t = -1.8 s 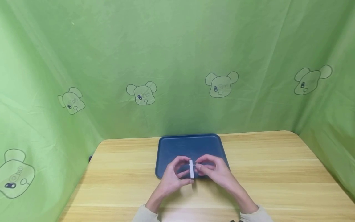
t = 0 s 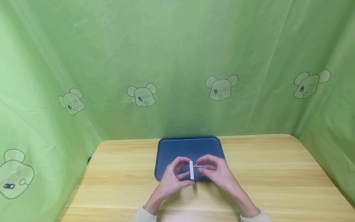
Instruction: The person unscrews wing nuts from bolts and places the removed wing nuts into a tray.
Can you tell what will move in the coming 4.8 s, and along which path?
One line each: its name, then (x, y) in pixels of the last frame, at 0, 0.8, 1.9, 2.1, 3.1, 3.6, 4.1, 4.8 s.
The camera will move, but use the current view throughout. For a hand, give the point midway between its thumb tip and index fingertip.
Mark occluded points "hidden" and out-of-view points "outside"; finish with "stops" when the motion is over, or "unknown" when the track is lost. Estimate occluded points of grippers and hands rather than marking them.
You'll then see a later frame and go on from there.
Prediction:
metal wing nut: (196, 166) (199, 159) (197, 161) stops
right hand: (205, 165) (207, 158) (206, 159) stops

